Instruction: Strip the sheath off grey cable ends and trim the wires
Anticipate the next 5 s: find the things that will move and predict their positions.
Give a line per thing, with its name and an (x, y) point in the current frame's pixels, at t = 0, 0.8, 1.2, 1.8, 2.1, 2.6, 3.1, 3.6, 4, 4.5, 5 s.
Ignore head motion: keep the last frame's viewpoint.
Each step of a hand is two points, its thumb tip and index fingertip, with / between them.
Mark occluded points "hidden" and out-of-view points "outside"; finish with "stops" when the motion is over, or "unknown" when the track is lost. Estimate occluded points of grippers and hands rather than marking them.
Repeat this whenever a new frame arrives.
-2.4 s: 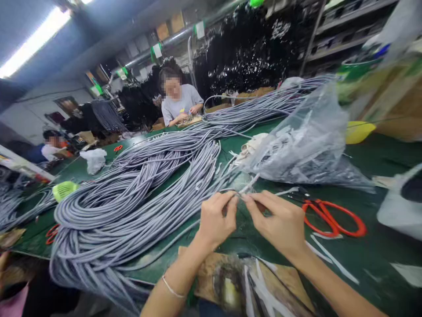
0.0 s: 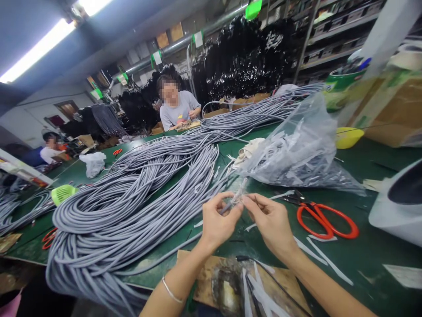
left hand: (241, 203)/(239, 198) (229, 196)/(231, 195) (233, 200)/(235, 197) (230, 196)/(234, 199) (228, 192)/(227, 198) (235, 196)/(237, 202) (244, 209)/(250, 222) (224, 197)/(230, 194) (226, 198)/(231, 196) (230, 202)/(237, 200) (223, 199)/(228, 195)
right hand: (241, 196)/(239, 204) (239, 198)/(235, 208) (242, 199)/(240, 211) (236, 204)/(248, 209) (241, 192)/(243, 201) (241, 200)/(236, 208) (249, 186)/(248, 204) (240, 197)/(238, 205) (240, 199)/(242, 213) (241, 203)/(239, 212) (245, 198)/(243, 204)

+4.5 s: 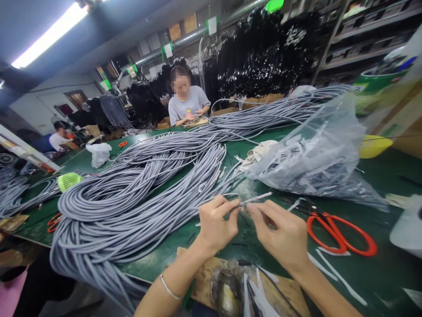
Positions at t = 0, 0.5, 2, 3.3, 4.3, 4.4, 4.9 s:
left hand: (237, 204)/(244, 203) (230, 200)/(236, 197) (241, 203)/(243, 202) (243, 205)/(246, 206) (234, 202)/(242, 201) stops
right hand: (249, 206)/(247, 216) (255, 202)/(251, 207) (254, 208)/(251, 219) (254, 210)/(247, 213) (260, 209)/(254, 213) (261, 211)/(254, 213) (255, 208)/(254, 212)

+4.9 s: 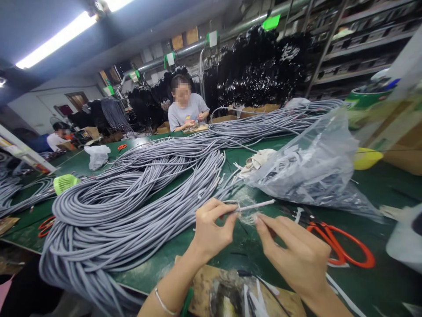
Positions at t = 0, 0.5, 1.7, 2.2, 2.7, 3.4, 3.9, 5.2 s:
grey cable with stripped end: (239, 210) (241, 213) (254, 215) (239, 217) (246, 216) (236, 209) (244, 212) (255, 220)
left hand: (235, 210)/(240, 209) (237, 212)/(245, 213) (236, 220)/(252, 217) (251, 220)/(224, 224) (251, 220)/(228, 216) (244, 211)/(245, 216) (253, 212)/(248, 215) (262, 222)/(253, 216)
right hand: (256, 217)/(255, 221) (252, 217)/(249, 226) (261, 213)/(256, 222) (305, 186)/(314, 207) (248, 211)/(248, 195) (257, 204)/(266, 189) (263, 202)/(270, 192) (275, 193)/(281, 209)

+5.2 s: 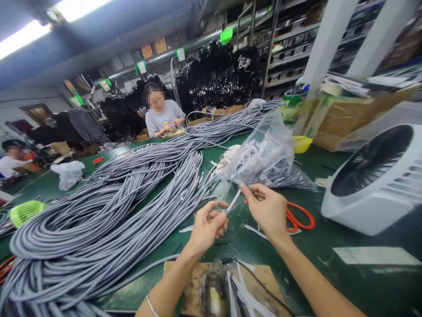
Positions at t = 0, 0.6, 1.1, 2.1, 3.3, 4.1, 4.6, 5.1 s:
grey cable with stripped end: (227, 210) (219, 208) (207, 199) (218, 210) (220, 210) (223, 214) (226, 212) (227, 212)
thin dark metal pick: hidden (235, 204) (234, 209) (232, 221) hidden (244, 196) stops
left hand: (230, 211)/(226, 207) (222, 207)/(214, 206) (207, 195)/(208, 197) (213, 204)/(222, 208) (222, 210)/(227, 217) unknown
right hand: (239, 184)/(246, 197) (219, 202)/(223, 213) (214, 235)/(210, 242) (228, 212)/(215, 218) (228, 200)/(226, 206) (234, 195)/(233, 196) stops

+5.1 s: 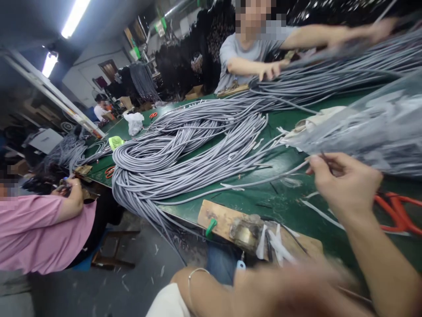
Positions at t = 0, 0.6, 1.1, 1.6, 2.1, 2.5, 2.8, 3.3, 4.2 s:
grey cable with stripped end: (287, 174) (286, 176) (298, 170) (295, 179) (292, 176) (275, 163) (281, 165) (282, 166) (280, 170)
thin dark metal pick: (327, 162) hidden hidden hidden (319, 166) hidden hidden hidden hidden
right hand: (306, 159)/(306, 161) (308, 157)/(305, 162) (321, 150)/(316, 160) (304, 160)/(316, 183) (299, 157)/(306, 182) (283, 164)/(277, 185) (287, 162)/(284, 185) (288, 161)/(285, 184) (289, 159)/(291, 183)

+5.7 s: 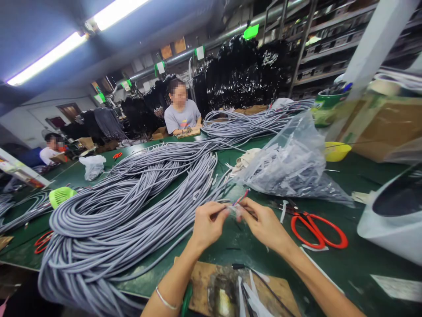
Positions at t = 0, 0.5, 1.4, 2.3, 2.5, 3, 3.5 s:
grey cable with stripped end: (232, 207) (228, 211) (226, 212) (225, 210) (228, 208) (222, 203) (218, 205)
red-handled scissors: (313, 227) (313, 227) (316, 235) (264, 226) (248, 204) (244, 210) (243, 216)
thin dark metal pick: (249, 210) (241, 229) hidden hidden hidden hidden hidden
left hand: (228, 209)/(235, 213) (218, 212)/(231, 207) (224, 202)/(231, 218) (224, 204)/(231, 217) (227, 207)/(234, 210) (223, 202)/(230, 209) (223, 202)/(228, 209)
right hand: (237, 206)/(235, 213) (225, 223)/(226, 236) (303, 232)/(302, 234) (240, 213)/(250, 221) (227, 204)/(241, 203) (224, 205)/(237, 211) (223, 209)/(236, 216)

